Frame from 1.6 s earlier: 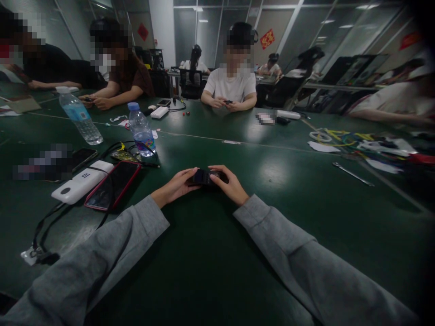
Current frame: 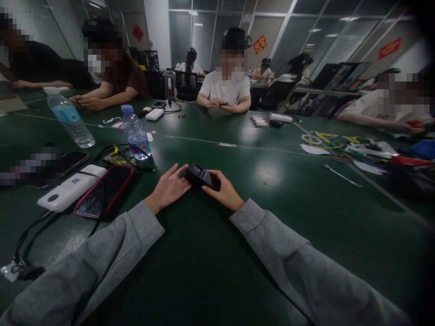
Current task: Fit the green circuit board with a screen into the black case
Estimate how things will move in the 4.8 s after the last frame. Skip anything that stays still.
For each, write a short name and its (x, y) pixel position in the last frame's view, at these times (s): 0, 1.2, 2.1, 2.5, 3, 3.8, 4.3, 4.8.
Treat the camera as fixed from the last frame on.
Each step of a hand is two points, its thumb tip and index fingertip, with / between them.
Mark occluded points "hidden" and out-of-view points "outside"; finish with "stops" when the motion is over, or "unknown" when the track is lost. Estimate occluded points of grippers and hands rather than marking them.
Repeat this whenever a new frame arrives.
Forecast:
black plastic case: (204, 177) (222, 165) (222, 173) (222, 173) (204, 172) (194, 179) (197, 180) (198, 181)
left hand: (180, 166)/(190, 165) (180, 166)/(193, 168) (181, 166)/(192, 168) (182, 167)/(191, 169) (180, 166)/(190, 170) (186, 172)/(189, 169) (189, 174)/(193, 169) (190, 175)/(194, 169)
right hand: (203, 188)/(206, 173) (220, 174)/(229, 159) (223, 180)/(228, 166) (223, 180)/(228, 164) (206, 182)/(212, 161) (196, 193)/(195, 170) (198, 192)/(199, 175) (200, 189)/(200, 176)

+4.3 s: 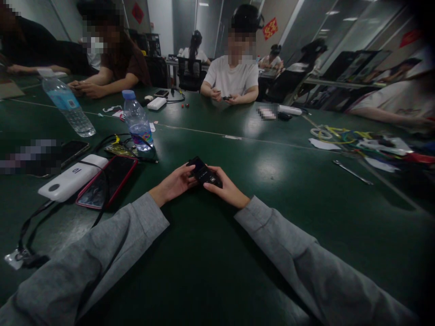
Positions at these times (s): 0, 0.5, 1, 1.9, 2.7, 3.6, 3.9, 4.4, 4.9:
right hand: (204, 185)/(205, 168) (206, 182)/(206, 169) (207, 183)/(206, 169) (209, 179)/(206, 168) (210, 178)/(206, 167) (212, 176)/(207, 166) (214, 173)/(207, 166) (214, 171)/(208, 166) (213, 174)/(205, 167)

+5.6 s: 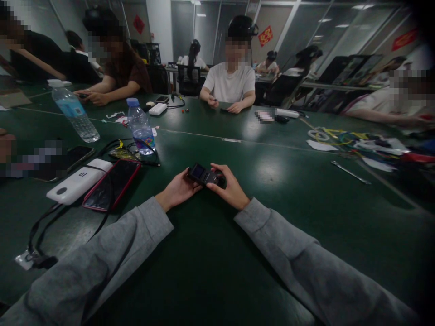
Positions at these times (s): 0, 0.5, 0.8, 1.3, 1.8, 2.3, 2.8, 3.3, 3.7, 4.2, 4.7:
black plastic case: (207, 177) (203, 181) (202, 184) (217, 175) (230, 167) (228, 166) (225, 169) (225, 170) (226, 171) (225, 171) (205, 175)
left hand: (191, 169)/(199, 169) (188, 169)/(197, 170) (185, 171)/(194, 174) (185, 170)/(195, 171) (183, 164)/(195, 167) (185, 166)/(193, 167) (185, 168)/(194, 167) (185, 166)/(194, 169) (182, 165)/(194, 169) (183, 164)/(196, 169) (182, 161)/(194, 169)
right hand: (208, 185)/(210, 165) (204, 192)/(204, 174) (202, 194)/(205, 177) (214, 185)/(222, 168) (227, 170)/(235, 162) (224, 172)/(232, 165) (223, 174)/(231, 165) (222, 175)/(231, 164) (225, 177)/(235, 164) (226, 177)/(233, 166) (205, 186)/(210, 168)

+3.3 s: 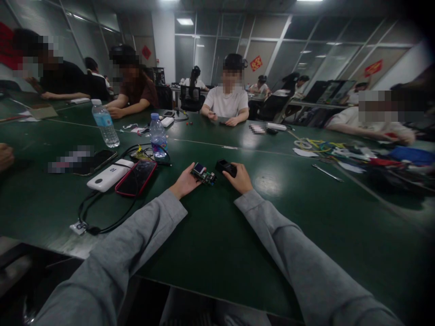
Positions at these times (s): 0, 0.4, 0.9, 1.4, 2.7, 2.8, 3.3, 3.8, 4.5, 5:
black plastic case: (226, 168) (227, 169) (226, 170) (212, 169) stops
left hand: (195, 163)/(202, 166) (194, 162)/(202, 166) (194, 162)/(204, 166) (193, 160)/(202, 166) (209, 169)/(203, 162) (211, 173)/(202, 162) (211, 173)/(203, 162) (209, 171)/(207, 165) (203, 164)/(207, 166) (201, 163)/(205, 164)
right hand: (224, 172)/(231, 164) (227, 173)/(234, 164) (227, 173)/(232, 165) (212, 177)/(216, 164) (211, 168)/(213, 164) (212, 168)/(214, 164) (215, 169)/(214, 164) (215, 171)/(214, 165) (213, 168)/(210, 165) (209, 175)/(210, 162)

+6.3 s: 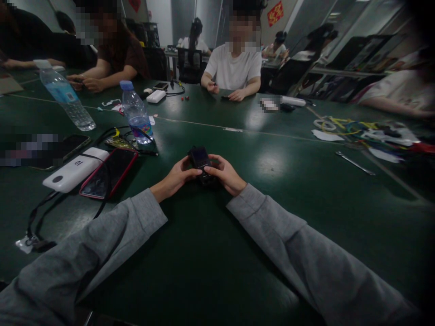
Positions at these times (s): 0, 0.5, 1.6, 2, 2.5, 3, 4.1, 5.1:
left hand: (200, 172)/(201, 155) (201, 170)/(196, 155) (199, 172)/(197, 155) (198, 171)/(196, 155) (199, 168)/(193, 153) (198, 170)/(194, 154) (198, 170)/(194, 154) (188, 155)/(196, 159)

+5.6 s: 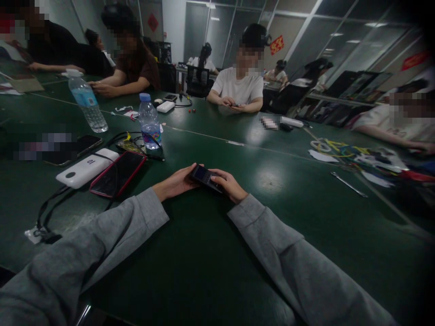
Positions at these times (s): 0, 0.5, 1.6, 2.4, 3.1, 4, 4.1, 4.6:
black plastic case: (207, 178) (206, 178) (208, 180) (209, 177) (213, 173) (228, 165) stops
green circuit board with screen: hidden hidden hidden hidden (199, 180) (207, 176) stops
right hand: (210, 177)/(206, 171) (210, 176)/(205, 170) (208, 186)/(214, 168) (214, 176)/(215, 173) (213, 181)/(218, 165) (230, 172)/(235, 161) stops

